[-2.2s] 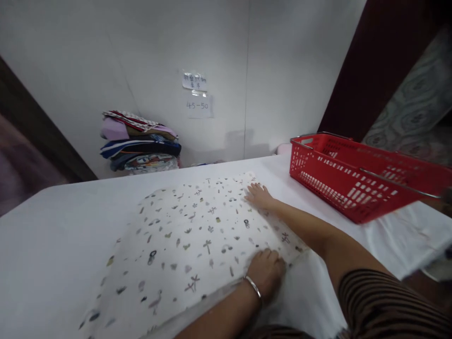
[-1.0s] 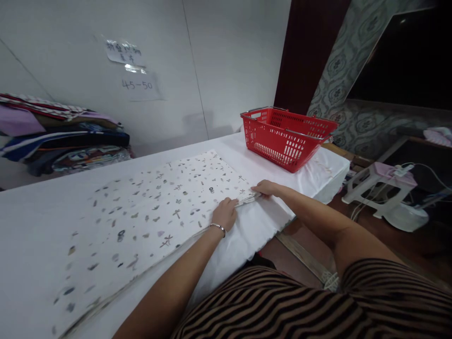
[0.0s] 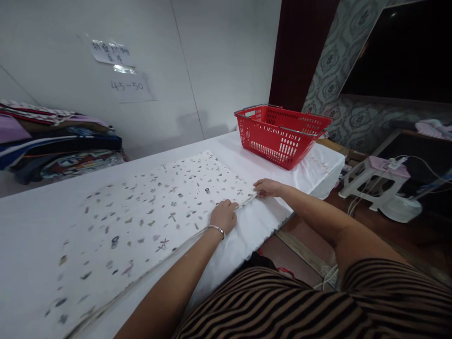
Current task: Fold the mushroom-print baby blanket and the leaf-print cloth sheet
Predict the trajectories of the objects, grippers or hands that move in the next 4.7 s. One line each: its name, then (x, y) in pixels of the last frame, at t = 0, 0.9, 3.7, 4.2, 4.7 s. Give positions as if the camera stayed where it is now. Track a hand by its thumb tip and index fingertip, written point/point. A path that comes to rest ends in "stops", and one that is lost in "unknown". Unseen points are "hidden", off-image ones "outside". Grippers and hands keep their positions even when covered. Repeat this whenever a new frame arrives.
white patterned cloth sheet: (157, 211) (158, 214) (163, 210) (169, 209) (171, 208)
right hand: (252, 191)/(253, 188) (246, 199)/(239, 194) (144, 249)/(130, 242) (145, 249)/(128, 243) (146, 249)/(124, 243)

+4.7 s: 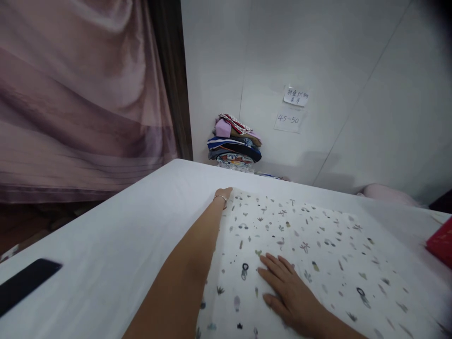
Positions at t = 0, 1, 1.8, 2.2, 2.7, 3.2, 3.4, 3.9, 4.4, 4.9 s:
white patterned cloth sheet: (304, 264) (298, 266) (326, 299) (331, 303) (335, 299) (330, 295) (333, 297) (331, 299) (336, 305) (335, 302)
left hand: (232, 192)/(228, 190) (239, 224)/(236, 212) outside outside outside outside outside outside outside outside
right hand: (270, 298)/(258, 270) (267, 298)/(258, 268) outside outside outside outside outside outside outside outside

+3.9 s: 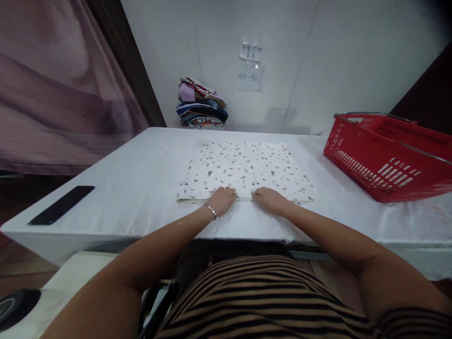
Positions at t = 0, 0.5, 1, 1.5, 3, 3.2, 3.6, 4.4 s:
left hand: (232, 198)/(235, 197) (242, 200)/(242, 194) (235, 200)/(238, 199) (216, 197)/(221, 192) (175, 203)/(183, 199) (179, 202)/(183, 202) (175, 207)/(178, 205) (172, 205)/(175, 202)
right hand: (256, 200)/(252, 201) (264, 198)/(251, 196) (256, 202)/(249, 199) (244, 201)/(241, 201) (220, 200)/(214, 198) stops

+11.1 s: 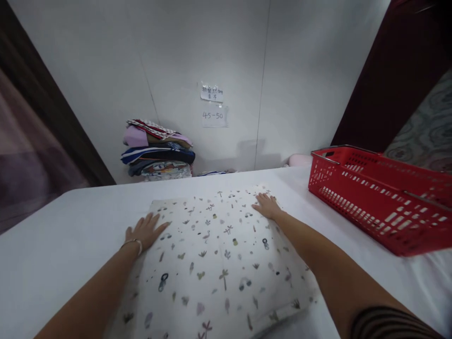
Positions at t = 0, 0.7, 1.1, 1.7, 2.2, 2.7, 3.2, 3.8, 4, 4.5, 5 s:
white patterned cloth sheet: (218, 249) (217, 249) (226, 249) (230, 247) (229, 247) (231, 250) (230, 249) (228, 250) (227, 250) (223, 250) (221, 248)
left hand: (164, 225)/(157, 216) (282, 271)/(275, 248) (317, 250)/(310, 250) (320, 253)/(308, 253) (319, 249)/(315, 255) (327, 256)/(321, 265) (322, 259)/(319, 265) (323, 253)/(319, 264) (317, 256)/(311, 260) (308, 266)/(304, 253) (308, 265)/(304, 254)
right hand: (253, 206)/(256, 197) (329, 260)/(325, 265) (332, 272)/(333, 279) (336, 276)/(326, 264) (336, 269)/(327, 258) (337, 274)/(329, 255) (341, 266)/(330, 257) (329, 262)/(327, 264) (330, 263)/(328, 266) (309, 240)/(306, 240) (303, 231)/(300, 229)

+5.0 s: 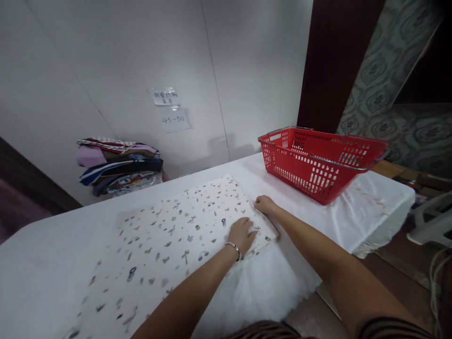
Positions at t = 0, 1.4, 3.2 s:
left hand: (254, 231)/(254, 223) (201, 211)/(194, 206) unknown
right hand: (256, 206)/(255, 206) (240, 190)/(241, 190) (235, 178)/(235, 183)

